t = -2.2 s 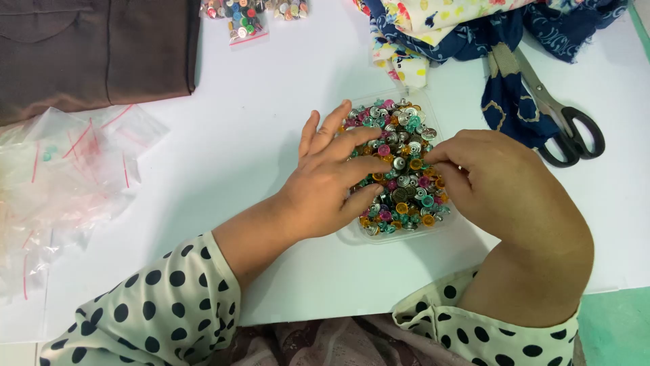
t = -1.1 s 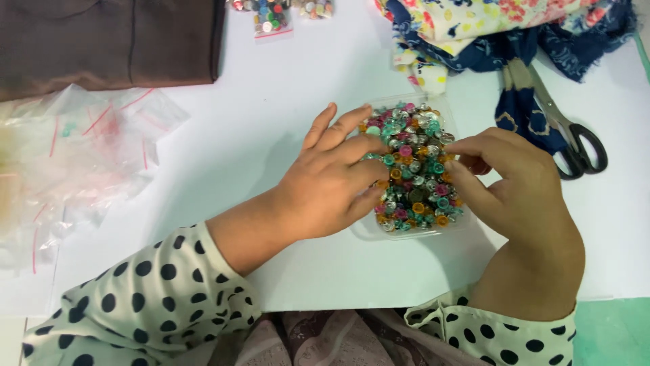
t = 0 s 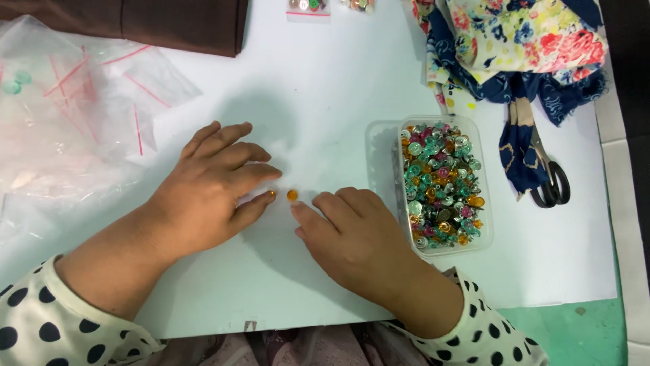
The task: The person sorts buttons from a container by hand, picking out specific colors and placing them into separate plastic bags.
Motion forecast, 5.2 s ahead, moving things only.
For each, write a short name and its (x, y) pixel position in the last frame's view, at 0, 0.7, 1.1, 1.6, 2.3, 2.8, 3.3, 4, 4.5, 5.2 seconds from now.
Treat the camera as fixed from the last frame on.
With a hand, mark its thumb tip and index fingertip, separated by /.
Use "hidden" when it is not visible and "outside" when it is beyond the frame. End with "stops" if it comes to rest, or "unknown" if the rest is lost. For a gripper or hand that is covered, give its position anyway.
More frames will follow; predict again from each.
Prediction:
orange button: hidden hidden hidden (324, 229) (271, 213) stops
orange button: hidden hidden hidden (386, 225) (283, 212) stops
left hand: (268, 197)/(275, 177) (436, 189)/(445, 178) (432, 178)/(432, 173) (331, 237)/(321, 240) (263, 228)/(259, 216) (397, 229)/(391, 246) (435, 223)/(425, 225) (441, 228)/(435, 217) (445, 218)/(441, 218) (255, 207)/(251, 191)
right hand: (302, 222)/(299, 209) (480, 163)/(477, 165) (454, 185)/(456, 186) (395, 240)/(396, 234) (279, 234)/(284, 220) (455, 201)/(446, 192) (454, 203)/(458, 214) (455, 198)/(462, 207) (460, 199)/(463, 206) (429, 214)/(432, 204)

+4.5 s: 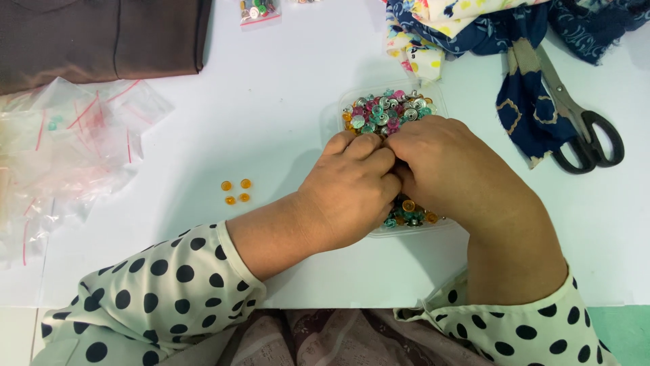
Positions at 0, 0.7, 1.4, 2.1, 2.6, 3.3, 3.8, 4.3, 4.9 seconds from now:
orange button: hidden (193, 177) hidden hidden hidden hidden (226, 191) stops
orange button: hidden (353, 173) (255, 178) stops
orange button: hidden hidden hidden hidden hidden hidden (191, 194) (178, 190) (193, 194)
orange button: hidden hidden hidden hidden hidden hidden (179, 245) (240, 184) (239, 188)
left hand: (386, 186)/(385, 187) (188, 187)/(180, 173) (213, 190)/(209, 183) (226, 198)/(212, 176) (351, 148)/(343, 158) (339, 146)/(331, 153) (190, 196)/(186, 191) (181, 193)/(173, 185) (170, 176)/(171, 192)
right hand: (410, 164)/(412, 171) (341, 178)/(341, 166) (239, 176)/(237, 170) (290, 138)/(282, 126) (393, 130)/(368, 131) (388, 138)/(383, 144) (184, 244)/(184, 240) (239, 182)/(237, 176) (243, 190)/(232, 178)

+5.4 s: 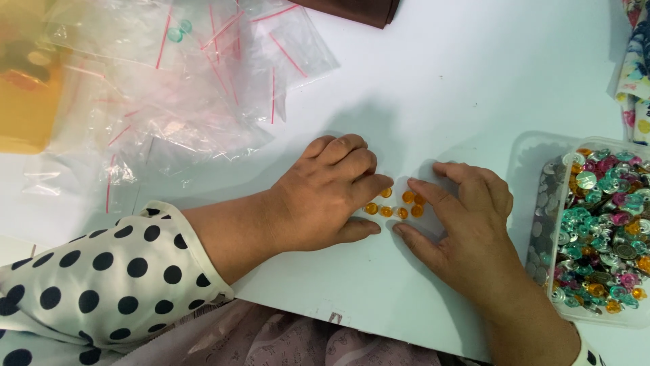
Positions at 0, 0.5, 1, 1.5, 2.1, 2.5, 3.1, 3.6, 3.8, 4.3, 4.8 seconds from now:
orange button: hidden hidden hidden hidden hidden hidden hidden (587, 183) (555, 195) (369, 167) (359, 189)
orange button: hidden hidden hidden hidden hidden hidden hidden hidden (612, 213) (386, 212) (382, 200)
left hand: (375, 227)/(385, 182) (388, 204)/(386, 187) (377, 216)/(376, 190) (374, 217)/(387, 185) (478, 255)/(473, 242) (565, 186)/(585, 180) (567, 184)/(562, 176) (574, 191)/(576, 179) (538, 196)/(550, 190) (359, 168)/(354, 165) (346, 177)/(344, 181)
right hand: (399, 228)/(414, 185) (401, 226)/(411, 188) (401, 223)/(412, 189) (402, 212)/(412, 186) (573, 252)/(597, 236) (594, 206)/(599, 190) (592, 206)/(603, 197) (617, 209)/(624, 199) (616, 214)/(626, 213) (391, 216)/(389, 208) (391, 197)/(385, 186)

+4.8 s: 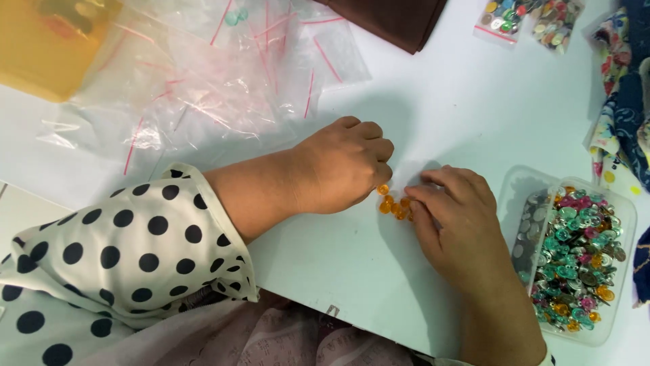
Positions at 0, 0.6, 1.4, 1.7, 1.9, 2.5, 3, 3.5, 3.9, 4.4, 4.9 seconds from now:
small clear zip bag: hidden hidden hidden hidden hidden hidden hidden hidden (403, 128) (435, 172) (439, 203)
left hand: (371, 176)/(370, 180) (381, 232)/(397, 184) (381, 225)/(394, 182) (398, 225)/(395, 188) (406, 223)/(398, 192) (316, 279)/(315, 274) (250, 273)/(245, 226) (245, 205)/(258, 152) (388, 111)/(418, 111) (445, 175)/(426, 171) (441, 192)/(434, 194)
right hand: (415, 200)/(410, 190) (406, 226)/(419, 190) (419, 228)/(426, 189) (407, 226)/(421, 188) (409, 224)/(418, 191) (313, 288)/(332, 262) (277, 120)/(276, 91) (301, 84)/(292, 82) (387, 208)/(395, 196) (481, 201)/(501, 190) (447, 200)/(448, 198)

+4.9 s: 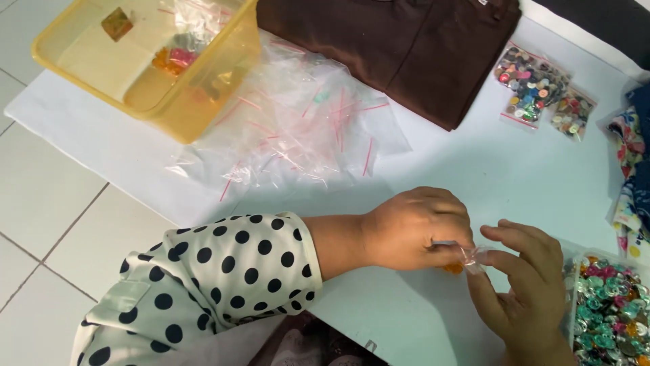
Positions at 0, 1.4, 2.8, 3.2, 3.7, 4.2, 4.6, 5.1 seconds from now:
small clear zip bag: (469, 258) (481, 242) (461, 252) (462, 258) (461, 214) (454, 219) (462, 255) (472, 240)
left hand: (471, 249)/(465, 250) (486, 244)/(505, 226) (463, 285)/(492, 237) (467, 289)/(498, 241) (475, 255)/(494, 191) (462, 250)/(483, 200) (470, 286)/(496, 239) (480, 282)/(504, 219)
right hand: (476, 258)/(477, 256) (474, 251)/(477, 255) (505, 270)/(521, 279) (497, 267)/(502, 269) (447, 284)/(454, 257) (489, 254)/(494, 246) (494, 264)/(501, 268) (458, 271)/(460, 260)

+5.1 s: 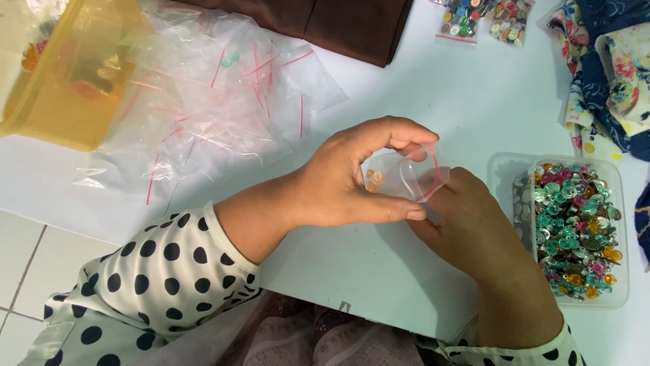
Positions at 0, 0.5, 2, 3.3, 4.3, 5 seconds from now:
small clear zip bag: (402, 173) (386, 151) (365, 111) (379, 156) (396, 190) (406, 175)
left hand: (417, 215)/(430, 141) (405, 182)/(407, 122) (388, 146)/(383, 79) (397, 194)/(406, 126) (407, 223)/(423, 168) (424, 212)/(410, 141)
right hand: (410, 209)/(409, 198) (409, 210)/(403, 204) (383, 205)/(378, 195) (363, 215)/(374, 208) (422, 196)/(434, 177) (401, 200)/(412, 191)

